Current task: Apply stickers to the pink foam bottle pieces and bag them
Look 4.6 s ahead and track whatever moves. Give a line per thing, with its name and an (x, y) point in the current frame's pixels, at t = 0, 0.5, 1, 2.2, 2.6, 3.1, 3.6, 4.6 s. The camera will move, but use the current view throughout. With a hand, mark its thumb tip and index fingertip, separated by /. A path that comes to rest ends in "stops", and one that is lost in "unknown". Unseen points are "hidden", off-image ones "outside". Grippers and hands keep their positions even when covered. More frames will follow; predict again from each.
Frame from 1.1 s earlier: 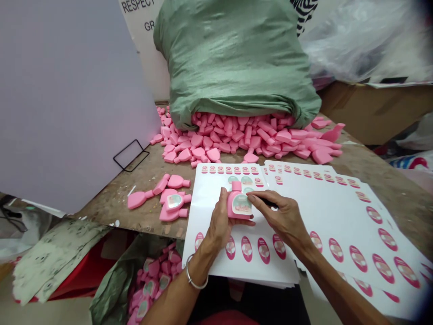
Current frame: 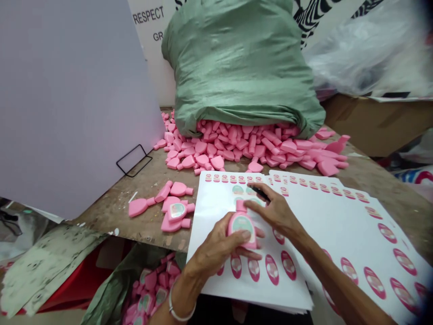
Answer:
small black sticker tool: (260, 192) (224, 162) (235, 154) (273, 202) (271, 204) (280, 203) (277, 204) (257, 177)
pink foam bottle: hidden hidden (223, 151) (249, 199) (248, 199) (248, 199) (246, 201) (219, 211)
round pale green sticker: hidden hidden hidden (261, 204) (259, 205) (251, 198) (247, 201) (220, 211)
left hand: (250, 231)/(252, 221) (195, 189)/(188, 179) (155, 244)/(154, 235) (259, 196)/(253, 197) (258, 195)/(253, 197) (233, 184)/(258, 196) (231, 184)/(255, 194) (224, 209)/(225, 206)
right hand: (246, 199)/(249, 186) (215, 163)/(223, 166) (226, 156)/(232, 156) (268, 201)/(270, 204) (265, 202)/(272, 204) (261, 198)/(257, 195) (257, 200)/(255, 196) (246, 183)/(249, 171)

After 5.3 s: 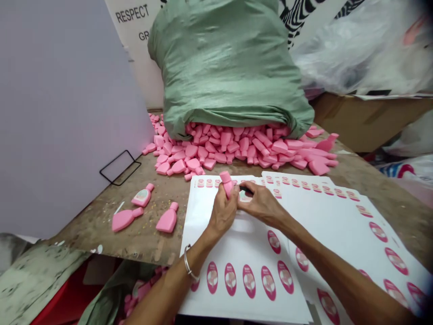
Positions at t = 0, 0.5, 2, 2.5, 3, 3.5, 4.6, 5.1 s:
small black sticker tool: (246, 190) (247, 203) (249, 202) (252, 196) (246, 163) (250, 193) (262, 195) (281, 193)
pink foam bottle: (227, 184) (224, 207) (224, 208) (223, 207) (170, 213) stops
pink foam bottle: hidden hidden hidden hidden (243, 166) hidden (240, 204) (238, 204)
round pale green sticker: hidden (236, 207) (227, 206) (226, 207) hidden hidden hidden hidden
round pale green sticker: hidden hidden hidden hidden (232, 198) (232, 198) (232, 198) (255, 192)
left hand: (235, 185)/(234, 186) (226, 196)/(228, 203) (211, 195)/(233, 198) (235, 209)/(232, 200) (173, 218)/(170, 204) unknown
right hand: (237, 194)/(239, 185) (244, 203)/(245, 205) (235, 200)/(231, 200) (232, 202)/(237, 189) (241, 166)/(252, 164) (241, 195)/(239, 192) (255, 196)/(258, 197) (263, 191)/(266, 194)

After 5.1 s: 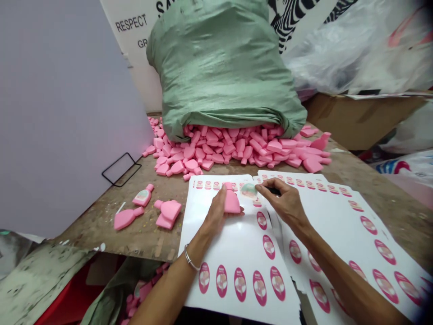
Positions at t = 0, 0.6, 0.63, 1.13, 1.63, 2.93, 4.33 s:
small black sticker tool: (272, 190) (261, 201) (261, 201) (260, 190) (205, 168) (241, 194) (241, 197)
pink foam bottle: (231, 200) (234, 204) (234, 204) (233, 203) (169, 220) (164, 249) (164, 249)
round pale green sticker: (249, 190) (236, 204) (236, 204) (235, 203) hidden hidden hidden
left hand: (228, 185)/(234, 191) (222, 185)/(241, 194) (221, 185)/(241, 194) (249, 213)/(245, 198) (166, 235)/(168, 213) (226, 195)/(225, 196) (226, 194)/(225, 196)
right hand: (255, 188)/(259, 191) (243, 200)/(241, 198) (243, 200)/(241, 198) (241, 201)/(247, 190) (200, 173)/(206, 170) (240, 193)/(241, 197) (236, 195)/(239, 199)

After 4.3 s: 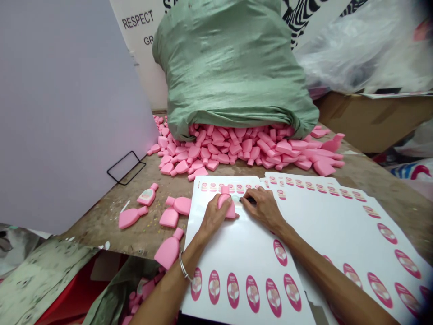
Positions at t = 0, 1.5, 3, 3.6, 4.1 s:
small black sticker tool: (248, 200) (264, 196) (254, 216) (250, 214) (249, 217)
pink foam bottle: (227, 205) (226, 204) (225, 214) (224, 216) (225, 219)
round pale green sticker: (236, 199) (243, 193) (226, 216) (226, 217) (226, 220)
left hand: (233, 197)/(231, 198) (232, 195)/(229, 201) (211, 196)/(234, 204) (236, 224)/(233, 213) (233, 227)/(233, 215)
right hand: (243, 198)/(246, 202) (249, 193)/(256, 196) (236, 213)/(237, 210) (236, 213)/(237, 208) (239, 217)/(238, 208)

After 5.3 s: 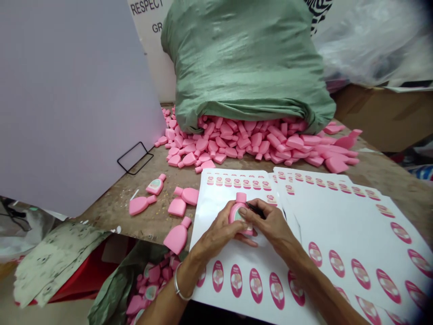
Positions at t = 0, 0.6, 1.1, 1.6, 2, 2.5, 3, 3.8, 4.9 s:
small black sticker tool: (255, 210) (248, 191) (179, 201) (125, 276) (232, 201) (232, 210) (238, 205) (271, 275) (303, 217)
pink foam bottle: (177, 208) (177, 208) (165, 210) hidden hidden hidden hidden hidden hidden
pink foam bottle: (189, 196) (189, 196) (174, 197) hidden hidden hidden hidden hidden hidden
pink foam bottle: (241, 215) (194, 211) hidden hidden hidden hidden hidden hidden hidden
pink foam bottle: hidden hidden hidden hidden hidden hidden (229, 164) (245, 303) (211, 237)
left hand: (251, 224)/(250, 207) (206, 212)/(201, 203) (155, 185)/(157, 181) unknown
right hand: (242, 208)/(244, 210) (236, 192)/(238, 196) (180, 217)/(181, 201) (127, 291)/(129, 273) (227, 214)/(227, 197) (230, 216)/(230, 201) (238, 210)/(236, 201) (268, 275)/(253, 263) (288, 214)/(295, 225)

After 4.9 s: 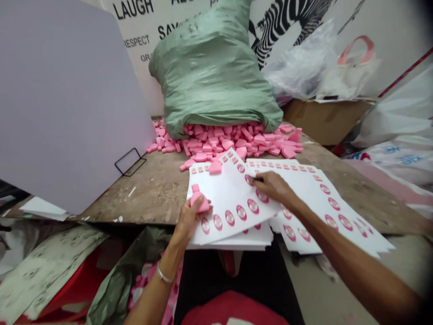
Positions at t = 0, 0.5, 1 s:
small black sticker tool: (258, 179) (287, 144) (321, 142)
white sticker sheet: (230, 199) (263, 173) (278, 171)
right hand: (249, 178)/(255, 186) (280, 156)/(284, 159) (305, 151)/(311, 157)

